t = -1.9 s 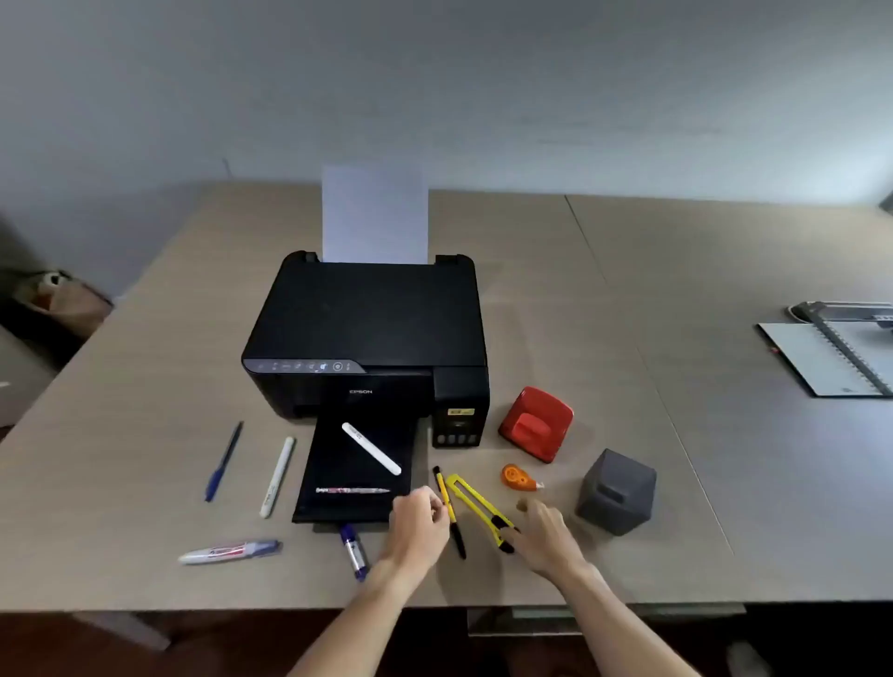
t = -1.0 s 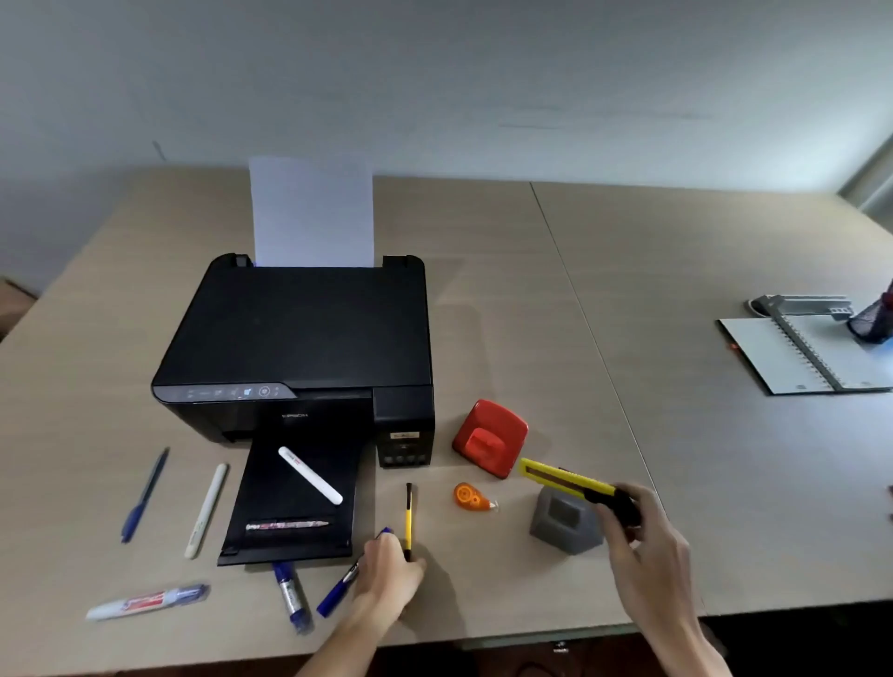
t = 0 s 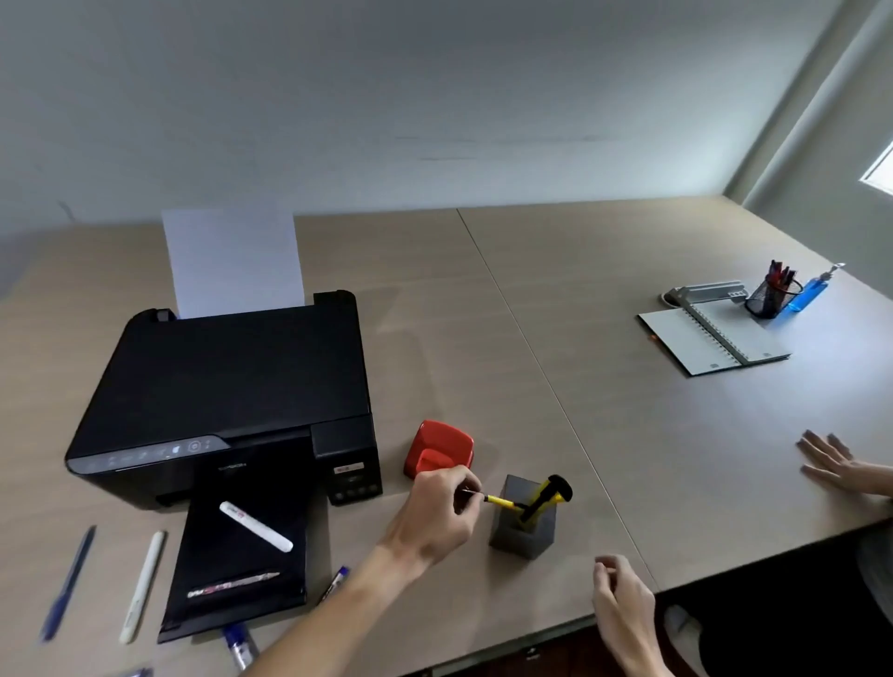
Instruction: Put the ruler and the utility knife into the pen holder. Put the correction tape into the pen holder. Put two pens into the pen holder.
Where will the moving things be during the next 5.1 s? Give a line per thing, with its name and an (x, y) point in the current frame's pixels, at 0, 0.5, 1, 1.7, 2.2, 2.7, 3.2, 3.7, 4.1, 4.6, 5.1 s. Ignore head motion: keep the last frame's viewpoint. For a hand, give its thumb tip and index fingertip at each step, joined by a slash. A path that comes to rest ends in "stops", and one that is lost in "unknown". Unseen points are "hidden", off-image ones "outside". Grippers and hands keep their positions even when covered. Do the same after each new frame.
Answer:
slim yellow and black pen: (495, 501) (514, 514) (514, 514) (514, 514) hidden hidden hidden hidden hidden hidden hidden
orange correction tape: (427, 520) (427, 520) (427, 520) (431, 519) (518, 504) (515, 508) (513, 511) (513, 511) (513, 511) hidden hidden
pen with blue cap and silver barrel: (333, 585) (333, 585) (295, 595) (292, 605) (283, 618) (274, 629) (278, 633) (409, 573) (500, 503) stops
left hand: (480, 493)/(481, 494) (473, 510)/(477, 498) (333, 615)/(327, 613) (332, 606)/(318, 576) (326, 627)/(305, 579) (318, 646)/(324, 617) (307, 649)/(279, 625) (398, 594)/(407, 590) (496, 501)/(503, 493) (423, 509)/(430, 504) (190, 607)/(198, 558)
right hand: (598, 569)/(591, 567) (584, 590)/(580, 586) (429, 548)/(427, 504) (429, 534)/(427, 516) (513, 518)/(517, 508) (486, 545)/(494, 519) (415, 561)/(415, 536) (469, 594)/(467, 586) (495, 667)/(504, 643) (470, 593)/(474, 575) (285, 540)/(283, 522)

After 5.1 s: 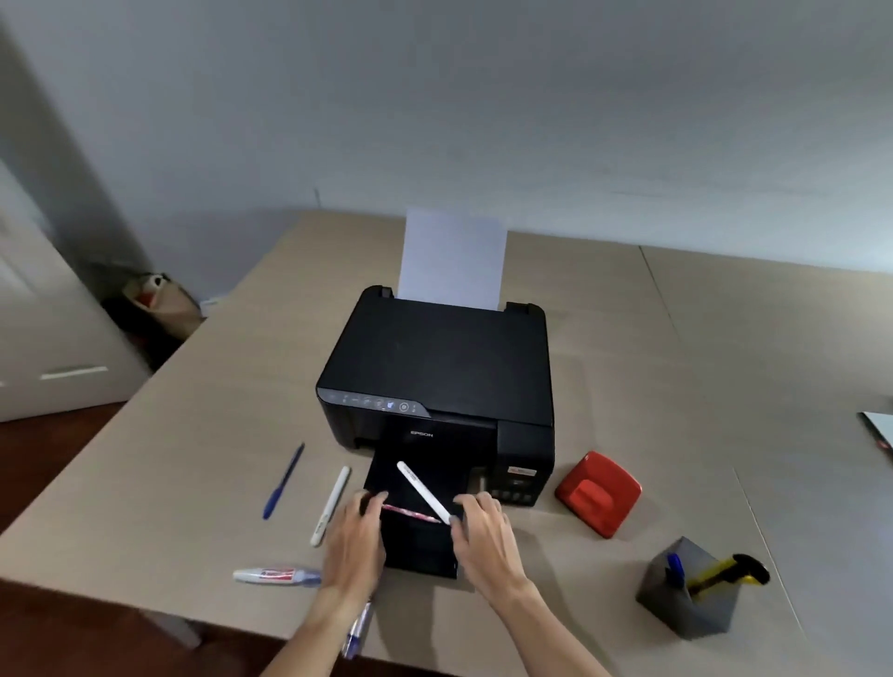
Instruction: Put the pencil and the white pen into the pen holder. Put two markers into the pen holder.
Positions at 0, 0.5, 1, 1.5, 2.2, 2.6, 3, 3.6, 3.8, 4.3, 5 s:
pink patterned pencil: (409, 512) (409, 524) (394, 508) (607, 546) (692, 557) (694, 561) hidden hidden hidden hidden hidden
white pen: (424, 493) (423, 493) (458, 506) (759, 583) (738, 589) (727, 591) stops
blue marker: (357, 630) (357, 630) (357, 630) (357, 630) (357, 630) (357, 630) (357, 630) (367, 587) (373, 593) (694, 585) (727, 619)
white marker with red label: (278, 576) (278, 576) (278, 576) (278, 576) (278, 576) (278, 576) (278, 576) (304, 578) (325, 595) (554, 522) (693, 536)
left hand: (369, 538)/(382, 500) (381, 538)/(379, 536) (363, 513)/(368, 522) (567, 537)/(579, 540) (689, 529)/(693, 527) (580, 550)/(588, 547) (320, 592)/(327, 578) (242, 639)/(258, 602) (277, 630)/(292, 605) (538, 529)/(539, 523) (708, 534)/(703, 530)
right hand: (457, 514)/(455, 497) (455, 524)/(447, 504) (488, 522)/(483, 521) (814, 609)/(805, 591) (747, 670)/(748, 641) (593, 673)/(593, 645) (380, 619)/(399, 633) (373, 602)/(382, 591) (388, 596)/(392, 596) (711, 599)/(719, 594) (724, 668)/(760, 634)

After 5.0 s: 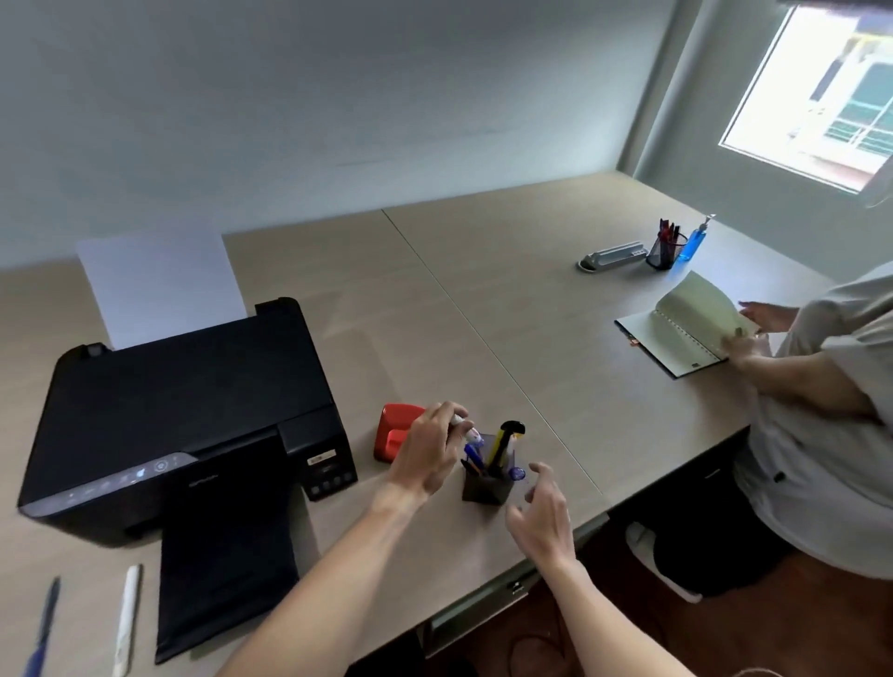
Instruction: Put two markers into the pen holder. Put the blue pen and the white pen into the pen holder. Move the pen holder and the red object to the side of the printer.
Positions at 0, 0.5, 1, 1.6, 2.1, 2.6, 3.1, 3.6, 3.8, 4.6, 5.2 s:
blue ballpoint pen: (43, 630) (43, 630) (43, 630) (28, 640) outside (246, 462) (439, 436) (463, 435) (478, 449) (451, 347) (451, 347)
white pen: (127, 620) (127, 620) (127, 620) (126, 610) (81, 624) (385, 437) (503, 459) stops
left hand: (467, 422)/(465, 421) (461, 443)/(446, 424) (34, 646)/(60, 658) outside/(23, 673) outside (200, 494)/(220, 472) (413, 430)/(430, 428) (441, 417)/(461, 410) (457, 433)/(479, 425) (392, 417)/(403, 396) (392, 415)/(408, 405)
right hand: (516, 507)/(530, 469) (453, 581)/(449, 568) (123, 673)/(134, 652) (104, 665)/(106, 654) (83, 647)/(78, 628) (392, 436)/(382, 416) (520, 462)/(505, 434) (541, 485)/(536, 460) (533, 506)/(535, 473) (460, 484)/(508, 448) (465, 469)/(501, 439)

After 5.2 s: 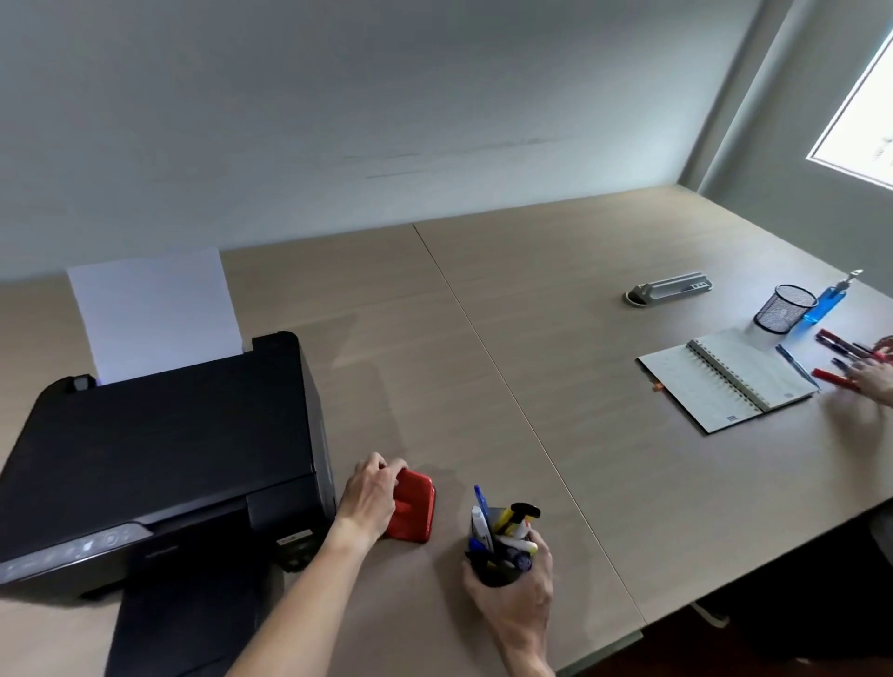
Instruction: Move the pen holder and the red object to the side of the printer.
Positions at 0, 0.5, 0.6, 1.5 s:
gray pen holder: (500, 553) (481, 478) (477, 470) (468, 460)
red hole punch: (406, 505) (397, 511) (398, 507) (394, 486)
left hand: (386, 481)/(405, 469) (363, 498)/(387, 484) (364, 498)/(385, 481) (360, 485)/(378, 466)
right hand: (462, 567)/(510, 529) (456, 496)/(486, 467) (452, 490)/(480, 463) (445, 484)/(475, 456)

